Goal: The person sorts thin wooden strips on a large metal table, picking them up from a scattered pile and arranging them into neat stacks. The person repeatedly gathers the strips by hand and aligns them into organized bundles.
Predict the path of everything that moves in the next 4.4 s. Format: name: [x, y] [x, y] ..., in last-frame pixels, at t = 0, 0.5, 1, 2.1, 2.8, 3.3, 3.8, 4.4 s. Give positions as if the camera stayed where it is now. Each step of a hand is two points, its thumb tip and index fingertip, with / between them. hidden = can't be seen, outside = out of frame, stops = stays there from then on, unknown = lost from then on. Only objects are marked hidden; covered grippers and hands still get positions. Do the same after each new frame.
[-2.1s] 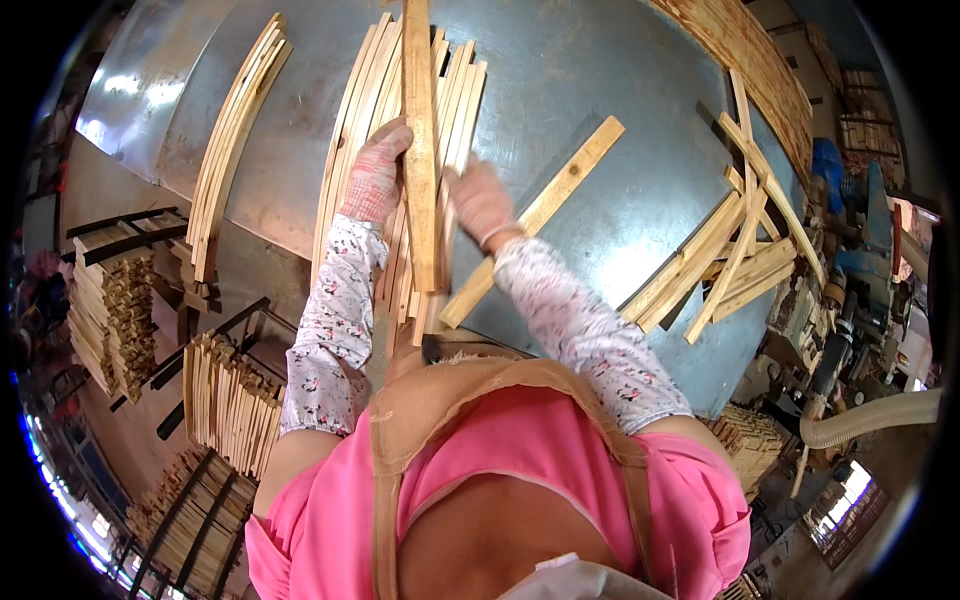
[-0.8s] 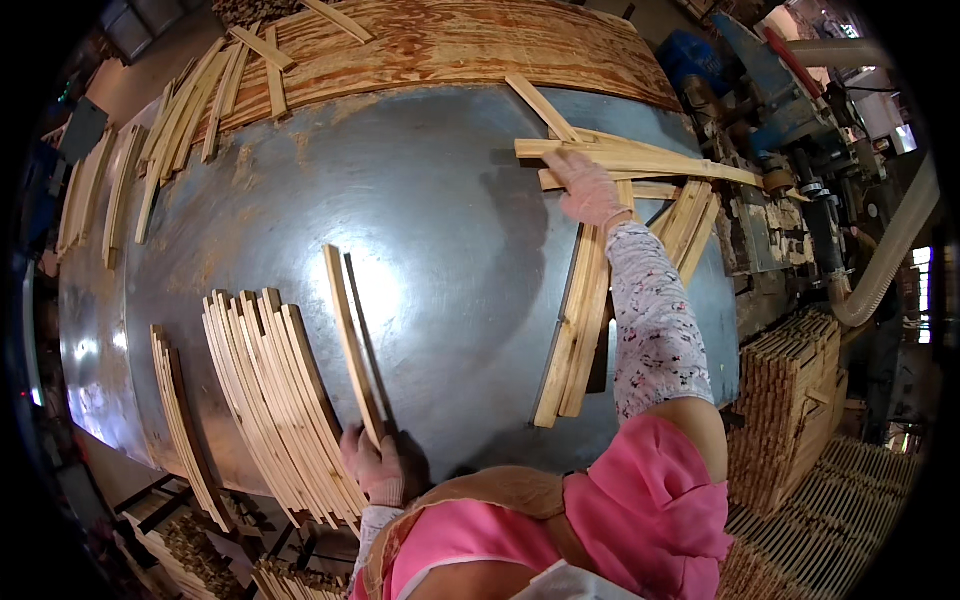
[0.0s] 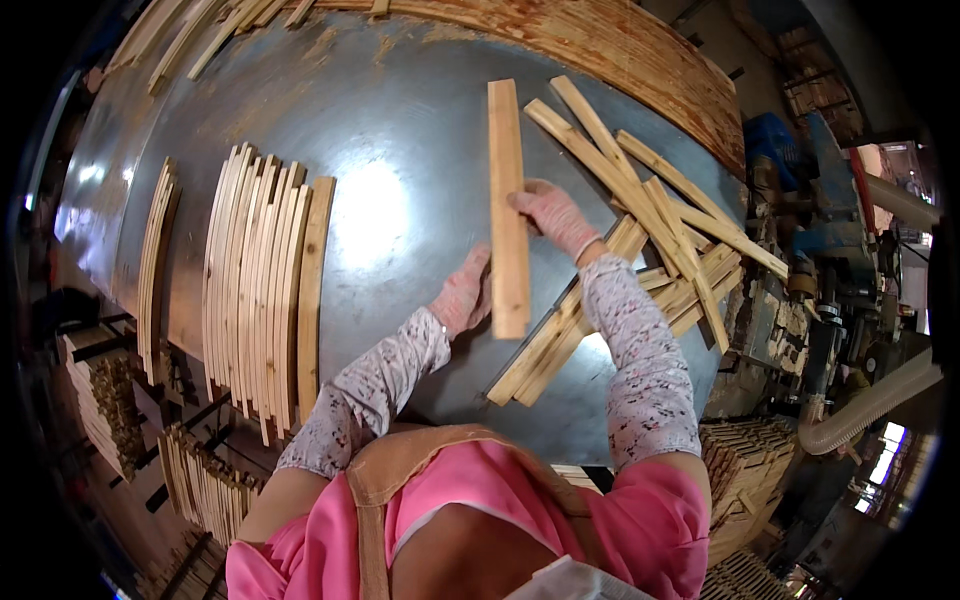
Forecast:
pale wooden strip: [509, 207] [409, 223] [338, 268] [430, 229] [309, 270] [324, 270] [393, 302] [327, 248]
knotted wooden strip: hidden [439, 231] [353, 287] [467, 243] [378, 281] [413, 276] [457, 374] [532, 519]
left hand: [495, 256]/[506, 255] [420, 305]/[410, 288] [315, 365]/[314, 331] [428, 278]/[445, 277] [313, 303]/[324, 287] [305, 292]/[341, 295] [378, 341]/[409, 345] [290, 256]/[327, 226]
right hand: [516, 195]/[518, 190] [420, 261]/[449, 240] [337, 320]/[367, 281] [471, 203]/[464, 214] [373, 235]/[377, 248] [408, 256]/[424, 257] [553, 382]/[568, 349] [519, 517]/[515, 516]

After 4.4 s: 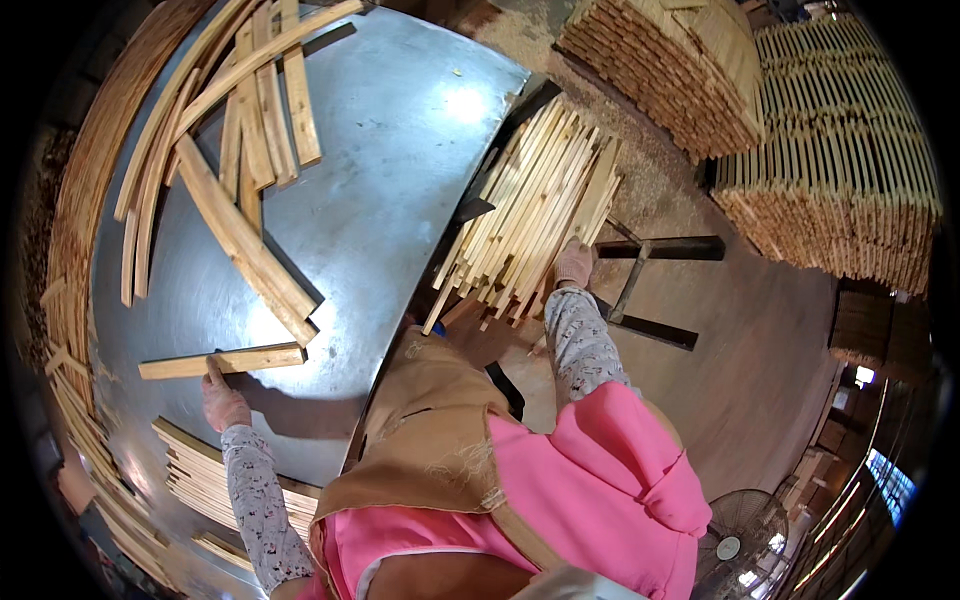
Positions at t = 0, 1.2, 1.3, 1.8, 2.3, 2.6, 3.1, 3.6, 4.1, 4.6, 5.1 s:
pale wooden strip: [222, 361] [237, 513] [250, 504] [255, 511] [255, 511] [255, 511] hidden hidden hidden hidden hidden
thin wooden strip: hidden hidden hidden hidden [217, 388] [230, 448] [264, 498] [264, 498] hidden hidden hidden
flat wooden strip: hidden hidden hidden hidden hidden hidden hidden [242, 467] [246, 502] stops
long wooden strip: hidden hidden hidden hidden hidden [126, 397] [126, 397] [126, 397] [126, 397] [130, 407] [160, 308]
left hand: [225, 394]/[207, 357] [249, 497]/[250, 508] [267, 506]/[266, 514] [300, 412]/[272, 417] [208, 432]/[188, 435] [257, 486]/[258, 493] [299, 428]/[269, 438] [258, 479]/[259, 474] [278, 407]/[247, 417] [284, 413]/[260, 410] [295, 400]/[263, 403]
right hand: [572, 239]/[573, 242] [454, 269]/[458, 265] [432, 296]/[431, 295] [183, 364]/[174, 354] [192, 431]/[184, 411] [174, 429]/[162, 422] [165, 385]/[168, 366] [228, 368]/[226, 327] [233, 384]/[229, 363] [151, 364]/[139, 359] [203, 293]/[198, 282]

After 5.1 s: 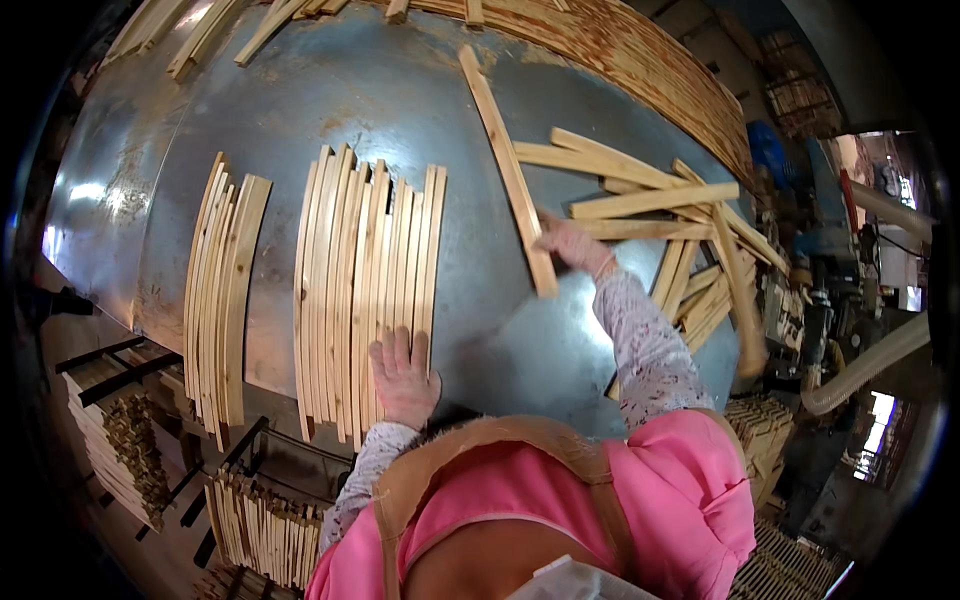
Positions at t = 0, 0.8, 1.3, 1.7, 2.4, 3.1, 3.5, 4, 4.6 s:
long wooden strip: [507, 168] [437, 262] [433, 263] [433, 263] [433, 263] [433, 263] [433, 263] hidden hidden
long wooden strip: hidden [613, 251] [567, 323] [496, 302] [566, 197] [534, 236] [562, 290] [596, 273] hidden
pale wooden strip: hidden hidden [600, 318] [575, 316] [551, 298] hidden hidden hidden hidden
flat wooden strip: [655, 199] [655, 199] [655, 199] [615, 225] [650, 154] [602, 191] [602, 191] [602, 191] [595, 204]
thin wooden strip: hidden hidden [612, 186] [612, 186] [612, 186] [587, 190] [600, 239] [650, 241] [601, 262]
left hand: [435, 374]/[419, 336] [489, 353]/[475, 311] [547, 360]/[552, 343] [469, 405]/[460, 378] [521, 283]/[506, 252] [494, 369]/[474, 321] [497, 401]/[491, 354] [515, 379]/[508, 332] [555, 258]/[527, 217]
right hand: [533, 242]/[527, 218] [598, 252]/[595, 251] [598, 312]/[613, 293] [586, 316]/[573, 289] [551, 305]/[548, 287] [588, 164]/[584, 144] [662, 255]/[671, 246] [666, 286]/[671, 288] [580, 296]/[583, 299]

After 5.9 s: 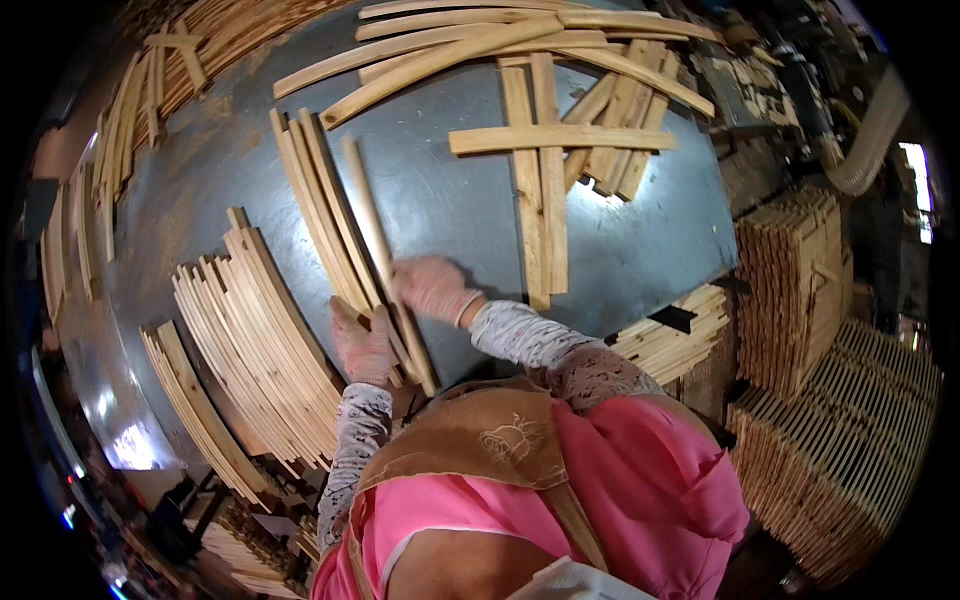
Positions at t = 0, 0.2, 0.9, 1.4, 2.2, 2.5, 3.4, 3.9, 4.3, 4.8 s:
thin wooden strip: [387, 270] [362, 275] hidden hidden hidden hidden hidden hidden hidden hidden
bundle of wooden strips: [333, 240] [333, 251] [302, 248] [303, 251] [305, 267] [276, 296] [333, 310] [343, 293] [337, 290] [323, 285]
flat wooden strip: [442, 60] [442, 60] [494, 87] [409, 48] [478, 180] [405, 229] [360, 280] [372, 265] [411, 255] [671, 344]
left hand: [385, 311]/[330, 301] [389, 318]/[330, 305] [367, 323]/[313, 311] [368, 322]/[314, 315] [349, 311]/[306, 302] [270, 343]/[304, 293] [328, 352]/[350, 328] [345, 345]/[368, 322] [342, 335]/[365, 318] [318, 324]/[342, 302]
right hand: [404, 275]/[406, 265] [388, 231]/[380, 212] [467, 113]/[448, 87] [374, 66]/[365, 49] [451, 139]/[442, 158] [370, 171]/[359, 193] [346, 275]/[346, 261] [368, 275]/[367, 254] [411, 250]/[401, 256] [690, 342]/[669, 329]

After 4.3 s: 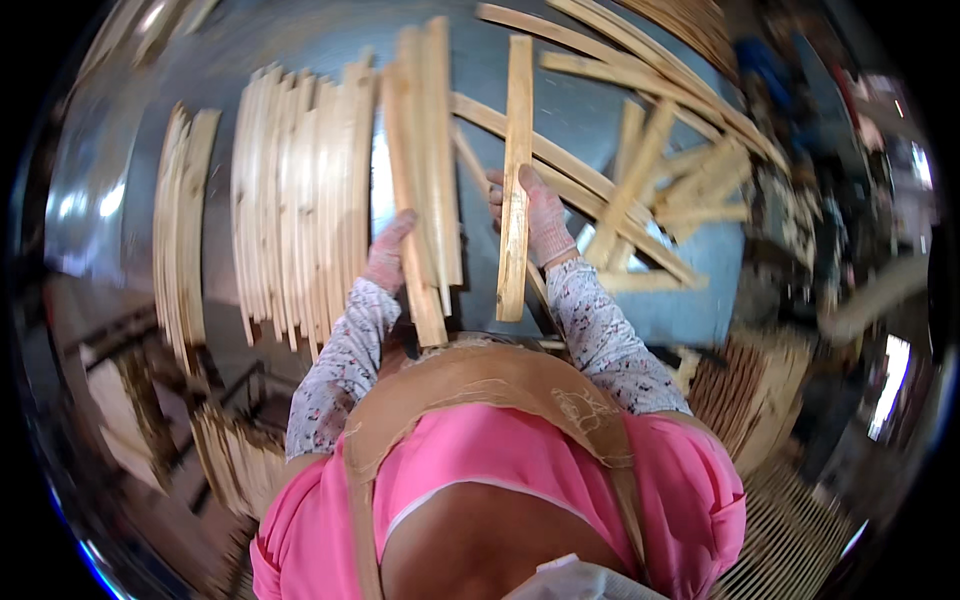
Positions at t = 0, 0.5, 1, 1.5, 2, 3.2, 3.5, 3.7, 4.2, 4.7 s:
bundle of wooden strips: [423, 172] [415, 160] [438, 187] [362, 196] [322, 210] [205, 206] [181, 174] [147, 162] [147, 32] hidden
flat wooden strip: [516, 177] [666, 367] [640, 88] outside outside outside outside outside outside hidden
left hand: [406, 213]/[427, 214] [391, 190]/[413, 189] [425, 237]/[461, 225] [342, 243]/[366, 234] [304, 248]/[316, 235] [220, 261]/[203, 241] [188, 243]/[167, 222] [151, 228]/[134, 210] [142, 78]/[137, 73] [149, 37]/[143, 40]
right hand: [521, 172]/[500, 176] [684, 369]/[668, 353] [637, 166]/[637, 155] [364, 215]/[368, 200] [342, 224]/[342, 212] [351, 217]/[386, 185] [307, 203]/[341, 174] [235, 188]/[260, 160] [191, 193]/[210, 161] [183, 211]/[214, 182]

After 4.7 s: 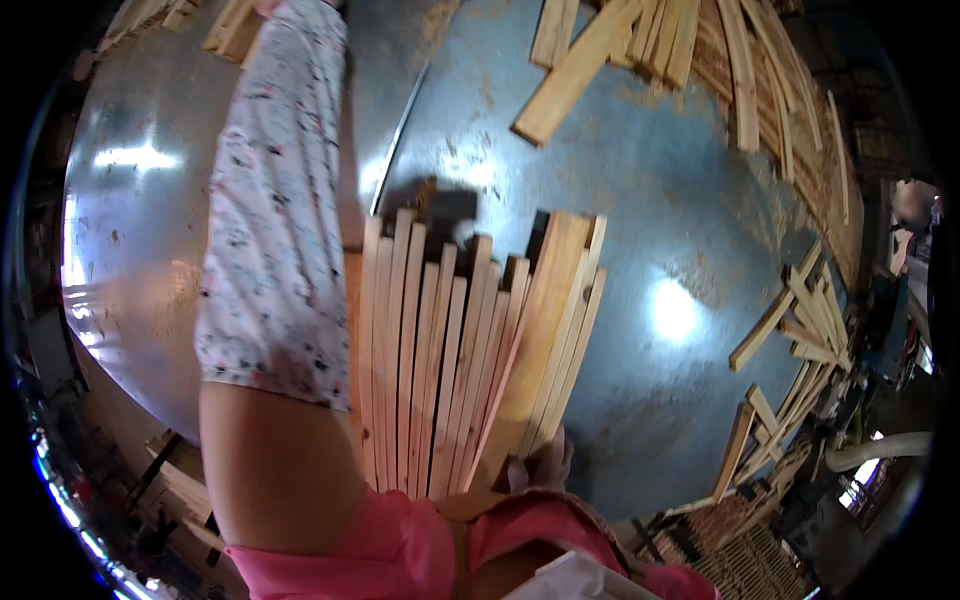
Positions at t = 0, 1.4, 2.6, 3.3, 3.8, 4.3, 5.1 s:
reddish wooden strip: [533, 345] [527, 374] [363, 415] [301, 412] [301, 412] [301, 412] hidden
thin wooden strip: hidden hidden hidden [447, 360] [416, 382] [325, 431] hidden
small stack of wooden strips: [506, 497] [506, 497] [506, 497] [506, 497] [506, 497] [269, 426] [319, 390]
left hand: [287, 3]/[266, 5] [298, 458]/[240, 435] [308, 465]/[247, 435] [423, 494]/[384, 481] [429, 496]/[405, 488] [255, 447]/[219, 432] [276, 440]/[254, 402]
right hand: [511, 456]/[557, 422] [520, 430]/[494, 405] [377, 443]/[349, 427] [443, 234]/[451, 181] [360, 305]/[396, 208] [351, 455]/[339, 447] [319, 415]/[338, 385]

